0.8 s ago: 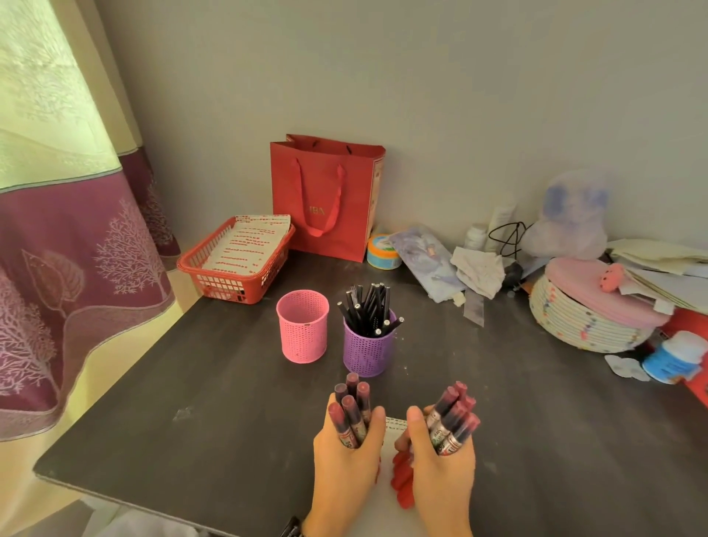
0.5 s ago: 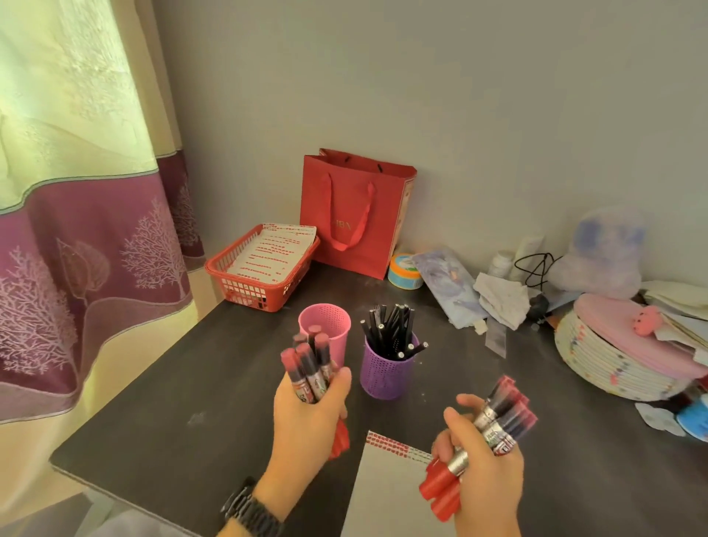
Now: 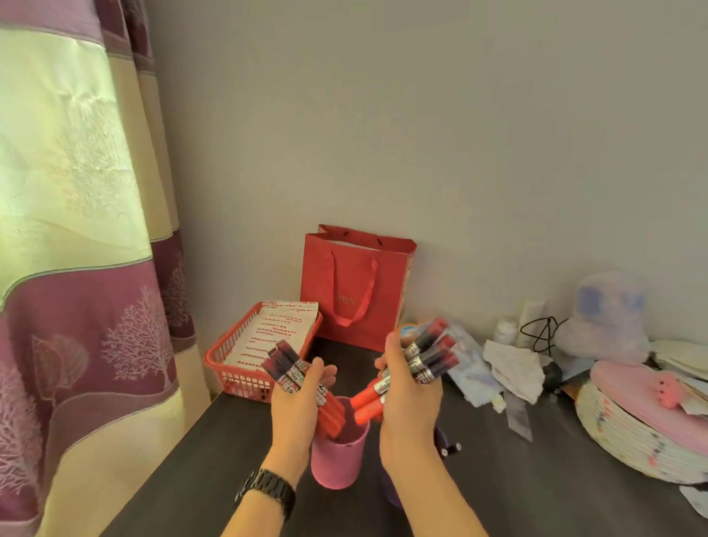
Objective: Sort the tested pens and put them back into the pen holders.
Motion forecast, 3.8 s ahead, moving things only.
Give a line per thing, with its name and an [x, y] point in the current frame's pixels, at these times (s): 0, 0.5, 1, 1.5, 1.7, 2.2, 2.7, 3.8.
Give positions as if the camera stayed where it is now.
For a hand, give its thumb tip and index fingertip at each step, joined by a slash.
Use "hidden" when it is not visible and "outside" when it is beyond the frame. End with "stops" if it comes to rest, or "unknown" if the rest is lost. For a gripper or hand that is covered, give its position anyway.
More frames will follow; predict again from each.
bunch of red pens: [407, 371] [369, 372] [355, 375] hidden hidden hidden hidden hidden
pink mesh pen holder: [338, 451] [338, 451] [338, 451] [338, 451] [338, 451] [338, 451] [342, 444] [339, 395]
purple mesh pen holder: [394, 478] [394, 478] [394, 478] [394, 478] [394, 478] [394, 478] [394, 478] [387, 406]
bunch of black pens: [444, 445] [444, 445] [444, 445] [444, 445] [444, 445] [403, 421] [419, 431] [389, 373]
left hand: [320, 361]/[323, 362] [338, 382]/[336, 388] [331, 390]/[326, 373] [322, 377]/[336, 368] [339, 386]/[328, 356] [342, 404]/[344, 387] [371, 450]/[310, 379] [355, 409]/[317, 381]
right hand: [389, 336]/[390, 340] [346, 351]/[358, 350] [336, 365]/[343, 367] [344, 367]/[335, 361] [348, 355]/[345, 343] [381, 420]/[389, 393] [421, 386]/[431, 374] [366, 426]/[407, 393]

